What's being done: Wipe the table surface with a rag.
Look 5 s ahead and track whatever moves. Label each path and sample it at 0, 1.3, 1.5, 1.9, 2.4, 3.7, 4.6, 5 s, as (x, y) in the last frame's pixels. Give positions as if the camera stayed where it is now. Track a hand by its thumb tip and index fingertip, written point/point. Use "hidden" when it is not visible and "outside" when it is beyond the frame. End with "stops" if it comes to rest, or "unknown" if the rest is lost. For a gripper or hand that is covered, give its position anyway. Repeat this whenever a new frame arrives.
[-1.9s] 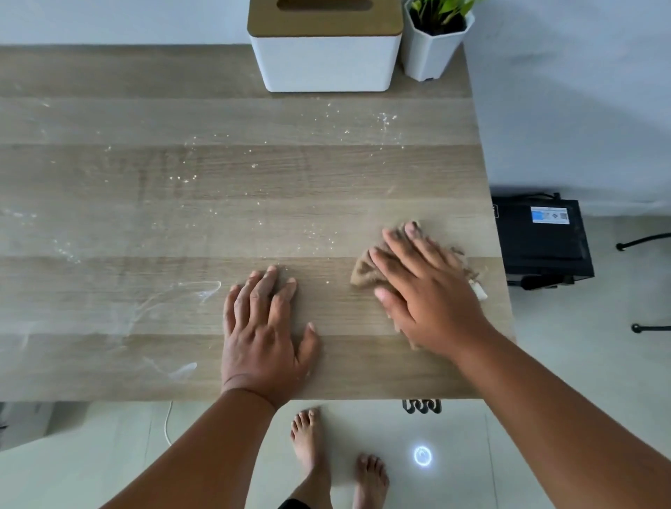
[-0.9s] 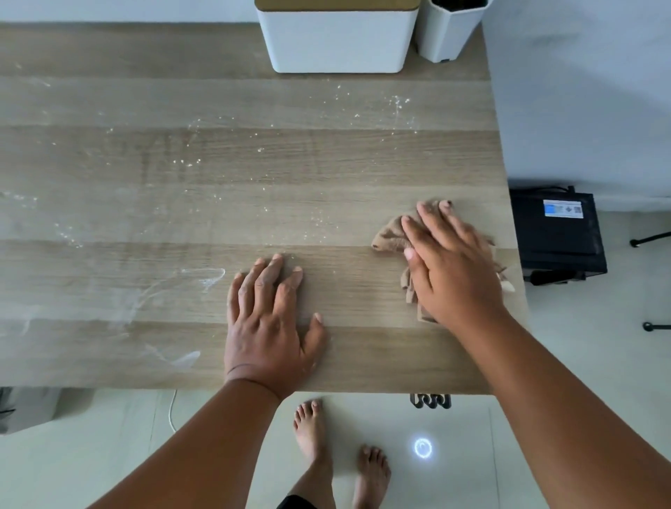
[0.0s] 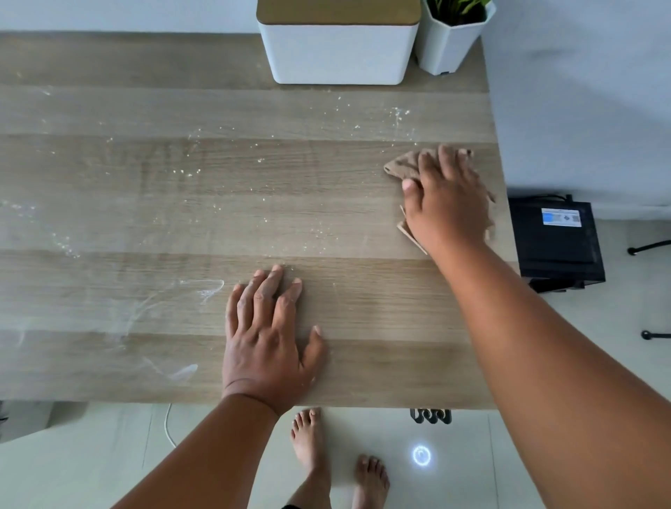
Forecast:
tan cleaning rag: (440, 196) (426, 210) (461, 160) (365, 180) (365, 131) (361, 172) (406, 268) (348, 258)
right hand: (413, 181)/(425, 159) (411, 210)/(406, 186) (440, 147)/(451, 127) (341, 182)/(334, 155) (334, 117)/(343, 100) (327, 162)/(327, 139) (372, 265)/(365, 244) (313, 262)/(307, 239)

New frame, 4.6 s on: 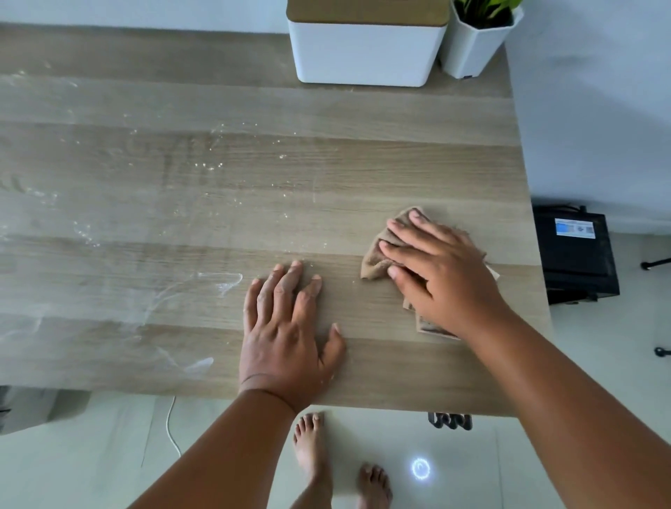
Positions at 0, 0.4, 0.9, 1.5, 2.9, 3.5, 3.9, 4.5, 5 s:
tan cleaning rag: (428, 269) (368, 256) (398, 271) (404, 321) (463, 321) (430, 277) (441, 285) (372, 277) (377, 286)
right hand: (394, 264)/(386, 244) (334, 259)/(327, 236) (363, 268)/(360, 239) (368, 327)/(359, 294) (432, 320)/(422, 284) (397, 282)/(391, 247) (406, 280)/(398, 253) (340, 278)/(340, 247) (455, 310)/(452, 273)

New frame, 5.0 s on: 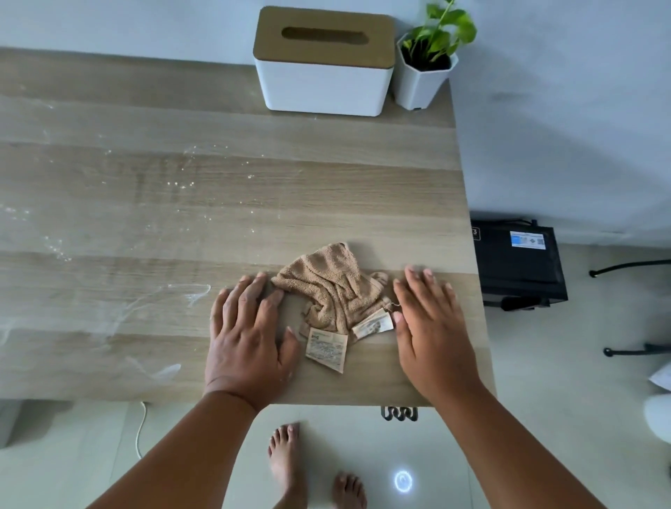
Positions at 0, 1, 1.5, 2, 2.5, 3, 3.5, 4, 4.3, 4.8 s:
tan cleaning rag: (334, 294) (336, 295) (304, 326) (212, 311) (202, 330) (276, 283) (209, 216) (205, 253) (222, 184) (172, 192)
left hand: (285, 331)/(275, 297) (355, 273)/(340, 245) (337, 331)/(320, 293) (261, 301)/(212, 262) (222, 335)/(220, 294) (304, 291)/(294, 251) (241, 207)/(209, 177) (228, 252)/(229, 221) (249, 179)/(239, 153) (195, 190)/(188, 164)
right hand: (402, 313)/(402, 281) (400, 313)/(397, 275) (395, 313)/(397, 277) (343, 273)/(355, 244) (328, 252)/(348, 224) stops

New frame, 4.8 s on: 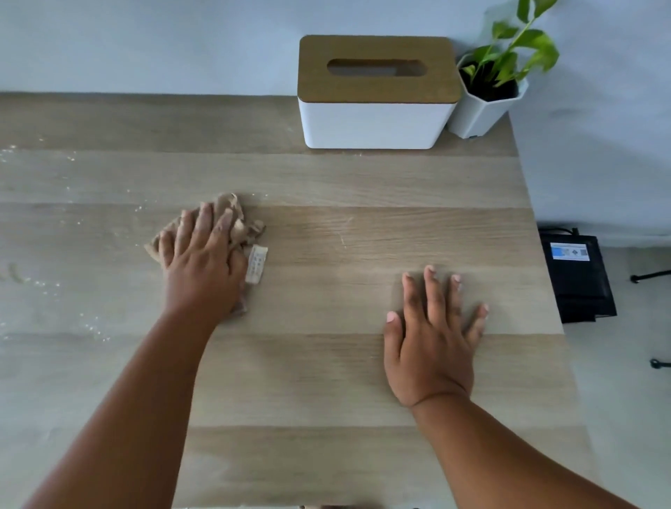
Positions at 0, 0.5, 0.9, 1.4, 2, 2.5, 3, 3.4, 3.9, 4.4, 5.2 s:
tan cleaning rag: (210, 249) (297, 275) (269, 218) (308, 259) (312, 223) (274, 316) (298, 217) (271, 323) (250, 220) (252, 289) (215, 212)
left hand: (238, 251)/(225, 217) (310, 298)/(326, 255) (305, 225)/(286, 183) (329, 280)/(335, 236) (340, 238)/(338, 201) (307, 332)/(301, 284) (329, 221)/(316, 188) (304, 346)/(295, 301) (291, 221)/(263, 184) (286, 301)/(279, 264) (251, 214)/(225, 177)

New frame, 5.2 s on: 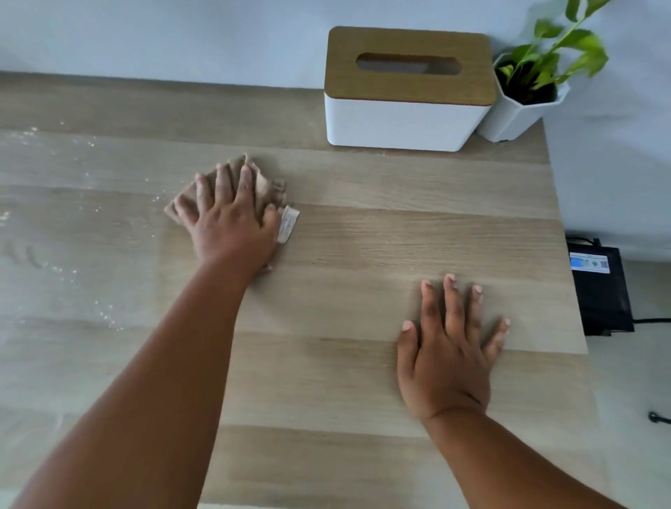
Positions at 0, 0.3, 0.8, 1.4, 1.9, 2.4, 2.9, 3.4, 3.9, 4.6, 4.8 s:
tan cleaning rag: (233, 206) (300, 240) (192, 280) (283, 251) (217, 160) (284, 300) (249, 282) (289, 278) (271, 442) (87, 432) (125, 385)
left hand: (269, 210)/(244, 170) (332, 265)/(328, 218) (229, 282)/(206, 244) (312, 275)/(309, 229) (251, 166)/(234, 134) (325, 326)/(311, 274) (293, 299)/(270, 248) (327, 303)/(310, 254) (306, 470)/(303, 406) (157, 435)/(119, 374) (185, 395)/(158, 337)
right hand: (413, 322)/(430, 283) (414, 323)/(431, 286) (414, 324)/(432, 286) (414, 324)/(432, 287) (415, 322)/(433, 285) (414, 324)/(431, 287) (414, 324)/(431, 285) (401, 326)/(430, 287) (364, 371)/(359, 333) (274, 312)/(297, 276) (272, 312)/(301, 275)

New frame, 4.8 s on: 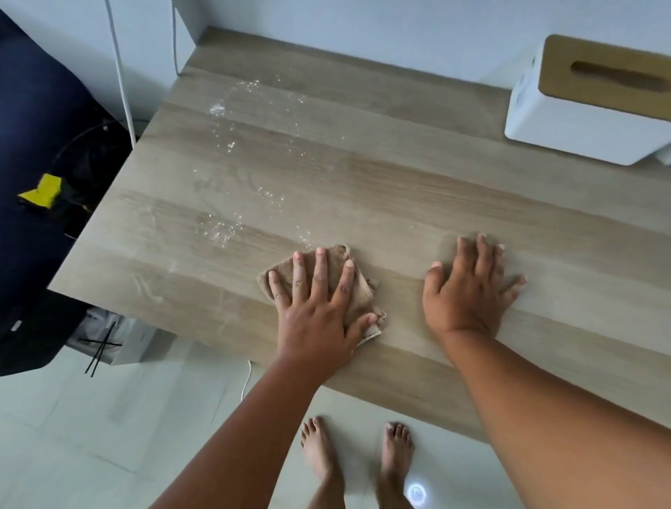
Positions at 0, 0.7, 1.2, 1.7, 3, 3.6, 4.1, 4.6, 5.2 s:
tan cleaning rag: (320, 295) (307, 246) (294, 276) (328, 278) (365, 258) (368, 204) (327, 162) (337, 198) (351, 151)
left hand: (370, 314)/(346, 265) (340, 262)/(323, 218) (321, 295)/(318, 248) (345, 304)/(356, 259) (375, 285)/(392, 246) (391, 230)/(396, 191) (358, 176)/(347, 137) (359, 222)/(358, 184) (374, 167)/(378, 138)

